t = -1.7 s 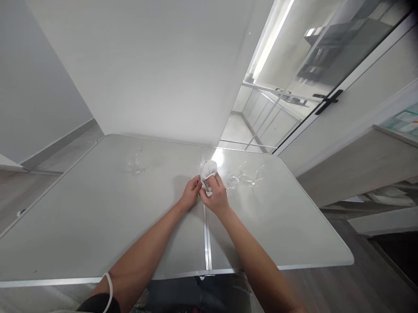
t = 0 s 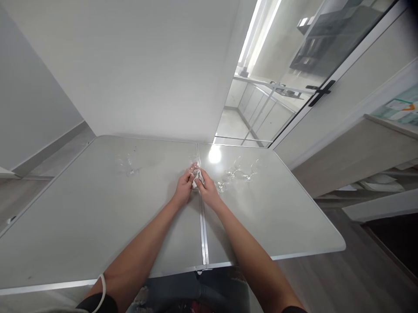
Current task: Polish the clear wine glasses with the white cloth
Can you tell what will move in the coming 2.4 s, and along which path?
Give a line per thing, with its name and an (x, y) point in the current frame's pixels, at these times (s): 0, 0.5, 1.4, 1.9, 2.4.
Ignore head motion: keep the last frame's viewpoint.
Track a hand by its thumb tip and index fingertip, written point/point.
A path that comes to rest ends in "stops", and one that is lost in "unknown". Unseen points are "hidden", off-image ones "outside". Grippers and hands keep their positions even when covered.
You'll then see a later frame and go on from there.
clear wine glass: (195, 171) (192, 176) (190, 175) (190, 173) (181, 173)
white cloth: (197, 178) (198, 184) (194, 190) (195, 189) (199, 182)
left hand: (195, 174)/(197, 165) (194, 176)/(195, 167) (186, 173)/(193, 166) (187, 174)/(192, 166) (191, 175)/(184, 165)
right hand: (195, 179)/(194, 171) (193, 185)/(196, 182) (193, 185)/(193, 183) (195, 182)/(197, 182) (195, 180)/(198, 174)

